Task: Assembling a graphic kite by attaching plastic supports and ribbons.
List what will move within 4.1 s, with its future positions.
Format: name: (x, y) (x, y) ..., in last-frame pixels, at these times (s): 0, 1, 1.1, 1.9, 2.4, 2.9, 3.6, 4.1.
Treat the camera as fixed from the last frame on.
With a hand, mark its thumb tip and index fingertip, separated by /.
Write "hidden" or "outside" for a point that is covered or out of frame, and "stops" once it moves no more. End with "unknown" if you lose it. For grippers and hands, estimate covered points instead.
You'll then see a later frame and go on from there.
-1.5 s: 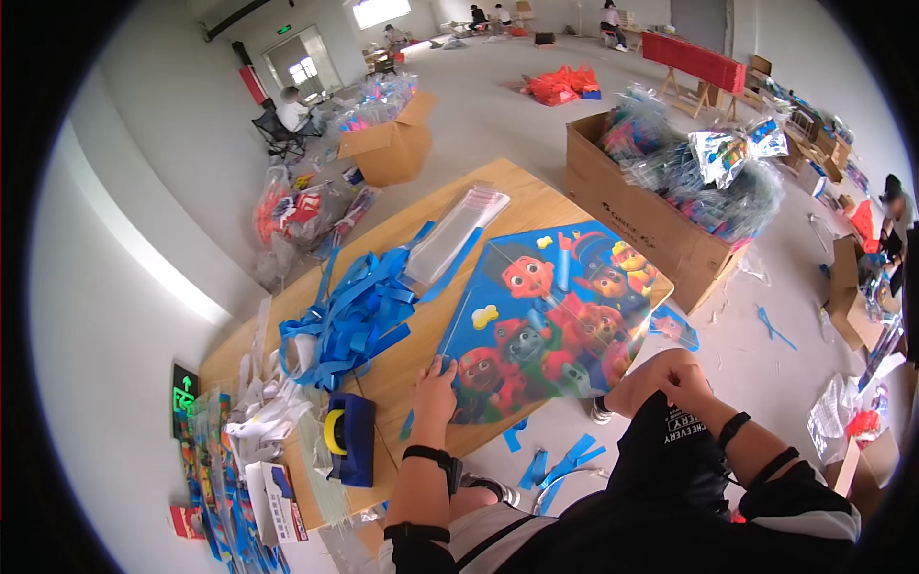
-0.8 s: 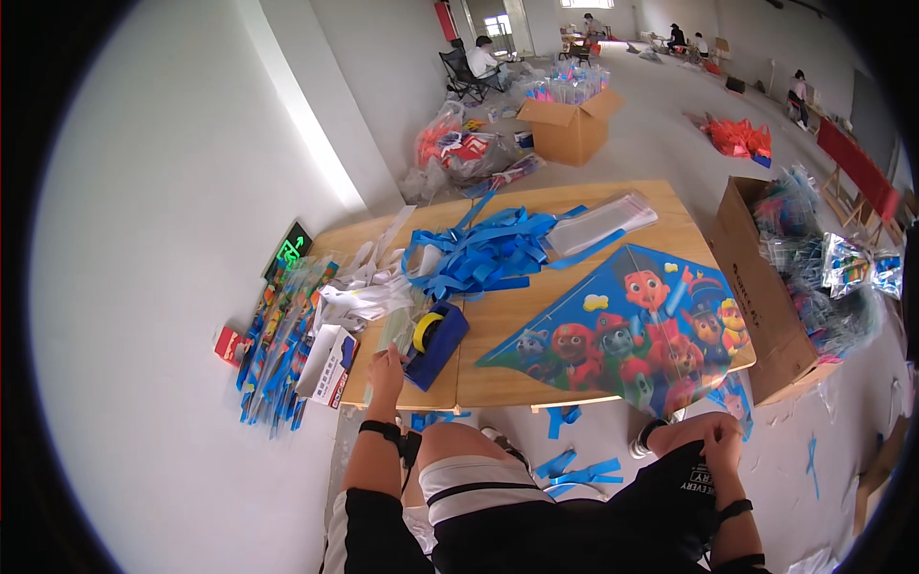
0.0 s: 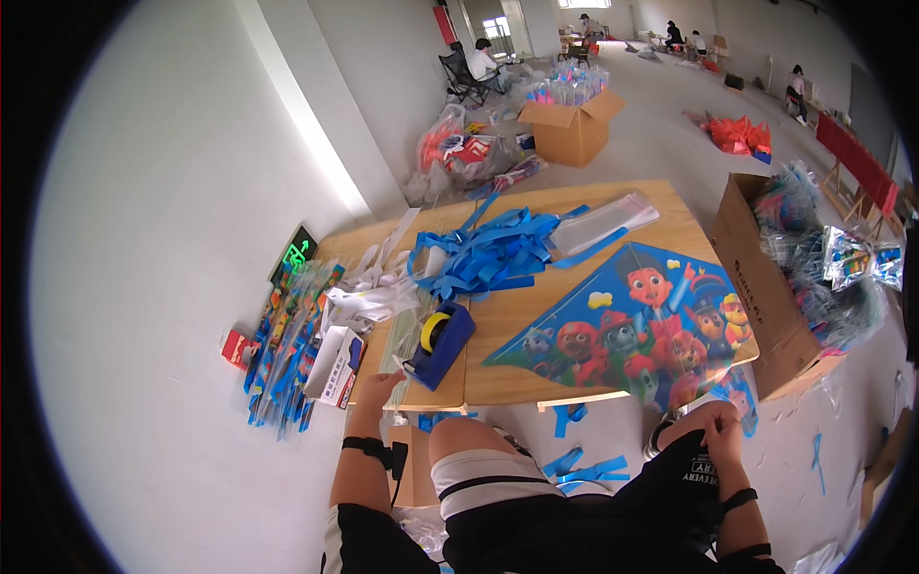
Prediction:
thin plastic support rod: hidden hidden hidden (598, 383) (571, 330) (564, 301) stops
left hand: (401, 370)/(402, 378) (530, 358)/(597, 359) (542, 358)/(610, 359) (587, 370)/(594, 373) (559, 321)/(566, 329) (555, 315)/(558, 320) (556, 316)/(552, 319) (556, 314)/(550, 317)
right hand: (709, 420)/(708, 424) (610, 387)/(604, 364) (610, 386)/(603, 366) (609, 388)/(617, 386) (577, 339)/(583, 343) (567, 321)/(570, 329) stops

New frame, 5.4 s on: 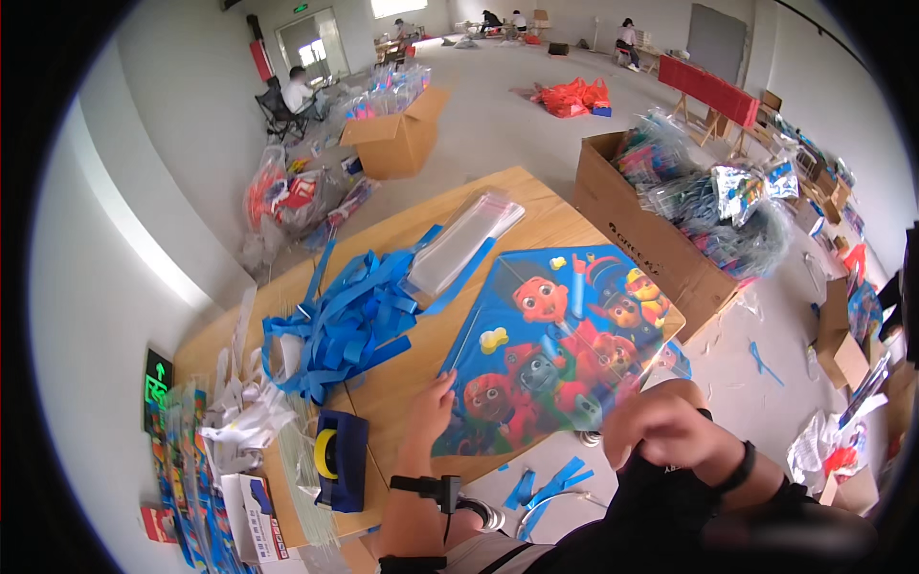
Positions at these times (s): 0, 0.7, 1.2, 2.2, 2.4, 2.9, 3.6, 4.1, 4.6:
blue cartoon kite sheet: (549, 350) (550, 347) (552, 350) (562, 378) (569, 367) (568, 358) (565, 361) (544, 358) (536, 368)
left hand: (452, 393)/(455, 373) (413, 417)/(400, 416) (401, 406)/(395, 406) (456, 461)/(450, 456) (500, 455)/(491, 456) (531, 443)/(519, 444) (530, 415)/(514, 414) (479, 427)/(459, 431) (467, 429)/(450, 432)

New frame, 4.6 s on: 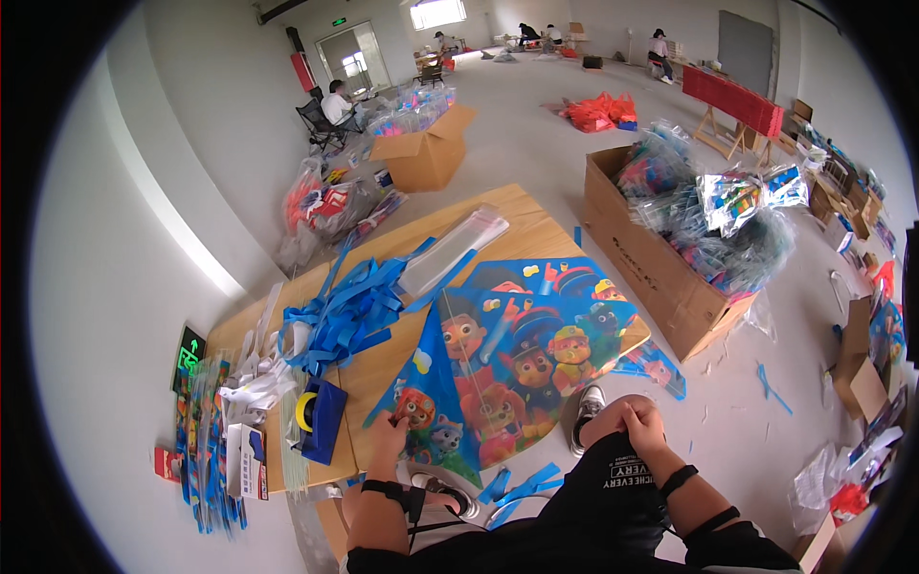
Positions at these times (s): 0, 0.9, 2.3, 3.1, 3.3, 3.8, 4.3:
blue cartoon kite sheet: (478, 377) (470, 385) (450, 393) stops
left hand: (406, 420)/(393, 421) (495, 403)/(476, 375) (285, 456)/(276, 452) (286, 482)/(284, 486) (291, 480)/(289, 484) (288, 480)/(285, 483) (311, 476)/(306, 478)
right hand: (623, 406)/(619, 423) (619, 409)/(615, 425) (619, 399)/(614, 413) (609, 397)/(610, 412) stops

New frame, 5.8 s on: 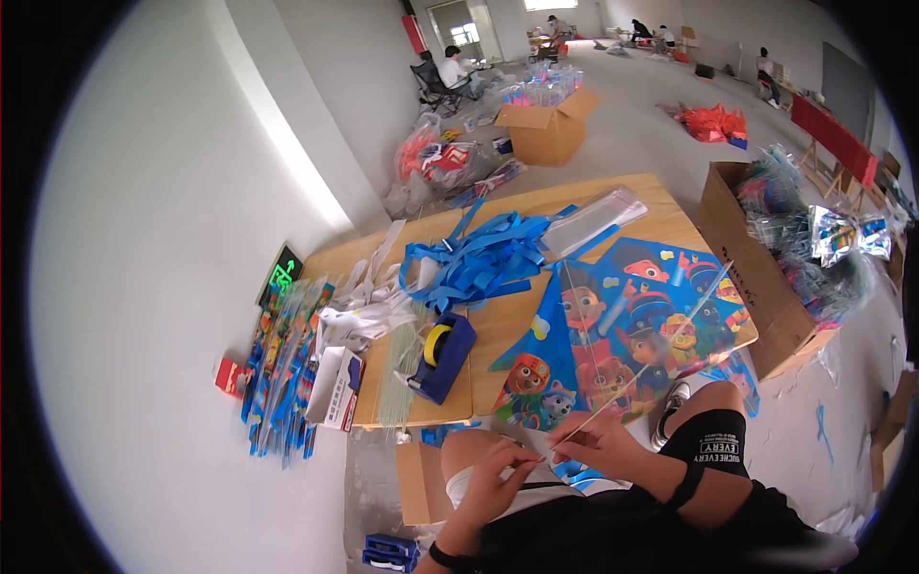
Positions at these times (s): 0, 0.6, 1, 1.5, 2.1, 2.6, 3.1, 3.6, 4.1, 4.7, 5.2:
thin plastic support rod: (643, 370) (755, 368) (752, 375) (745, 380) (742, 379) (739, 376) (739, 376) (754, 355) (790, 363) (798, 422) (796, 433)
small white cardboard box: (336, 387) (339, 384) (356, 380) (353, 382) (358, 382) (354, 383) (357, 380) stops
left hand: (529, 466)/(533, 459) (337, 406)/(329, 397) (355, 394)/(352, 390) (363, 388)/(366, 382) (372, 368)/(376, 363) (353, 392)/(355, 387) (342, 388)/(344, 383) (358, 358)/(357, 354) (614, 459)/(614, 442) (622, 458)/(615, 439) (615, 452)/(605, 436)
right hand: (565, 448)/(556, 439) (697, 422)/(696, 420) (704, 417)/(702, 418) (697, 424)/(696, 425) (693, 423)/(692, 427) (692, 423)/(691, 426) (688, 421)/(685, 422) (693, 419)/(687, 415) (710, 412)/(700, 407) (680, 444)/(680, 436) (677, 442)/(667, 446)

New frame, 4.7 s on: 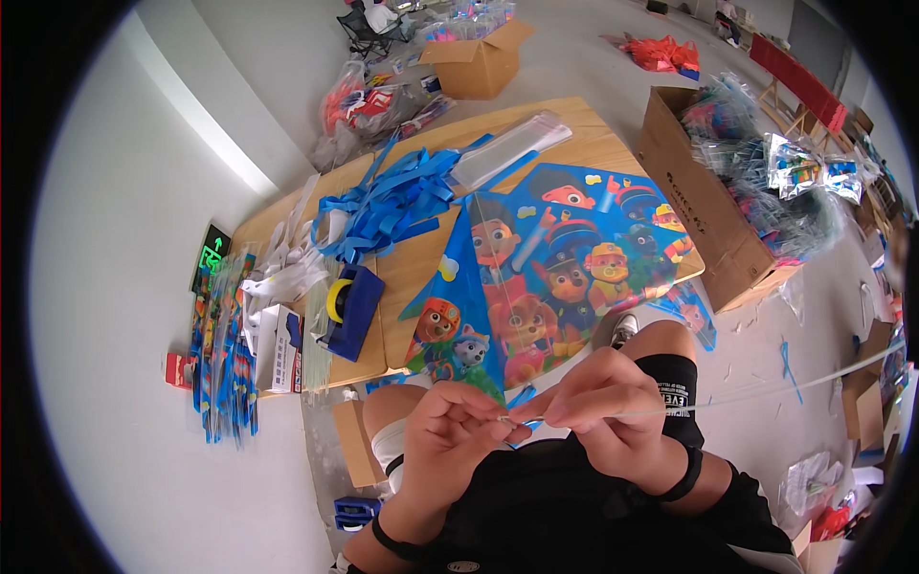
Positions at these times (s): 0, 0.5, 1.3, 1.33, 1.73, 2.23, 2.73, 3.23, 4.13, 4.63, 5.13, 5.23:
thin plastic support rod: (740, 399) (738, 410) (643, 336) (642, 335) (601, 294) (572, 267) (590, 237) (601, 231) (605, 229) stops
left hand: (501, 427)/(488, 404) (497, 417)/(479, 399) (507, 420)/(503, 405) (505, 422)/(501, 407) (527, 367)/(529, 359) (543, 265)/(546, 262) (565, 233)/(566, 217) (580, 245)/(581, 224) (579, 231)/(579, 216) (587, 230)/(588, 222) stops
right hand: (560, 421)/(548, 414) (559, 415)/(543, 421) (600, 346)/(577, 364) (609, 339)/(585, 364) (541, 365)/(544, 395) (585, 310)/(584, 321) (607, 266)/(612, 242) (614, 256)/(627, 233) (622, 253)/(639, 232) (621, 253)/(638, 232) unknown

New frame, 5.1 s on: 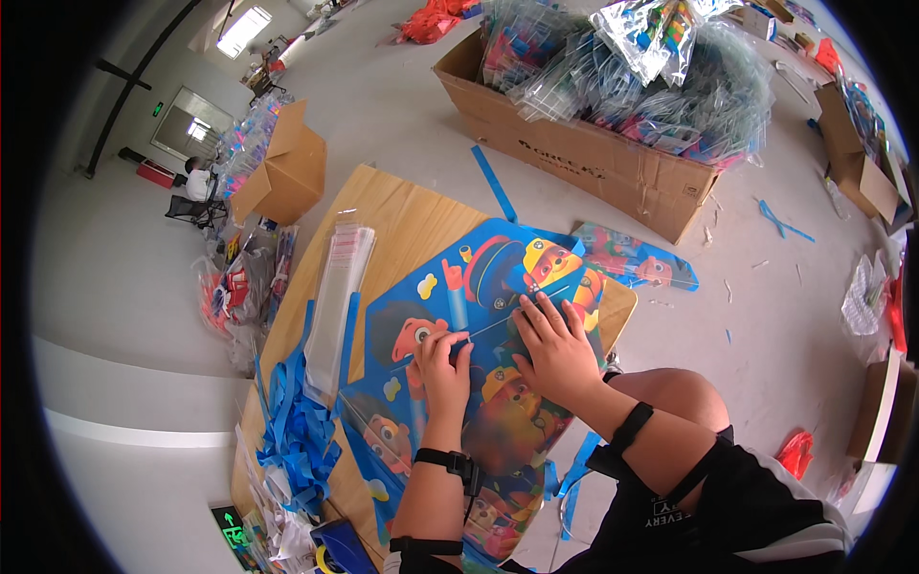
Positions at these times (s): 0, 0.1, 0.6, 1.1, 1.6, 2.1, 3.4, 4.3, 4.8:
thin plastic support rod: (491, 326) (491, 327) (479, 332) (480, 331) (481, 331) (464, 334) stops
left hand: (472, 347)/(465, 337) (471, 347)/(461, 334) (443, 381)/(424, 361) (444, 381)/(426, 362) (441, 384)/(426, 366) (358, 523)/(341, 515) (329, 554)/(358, 555) outside outside

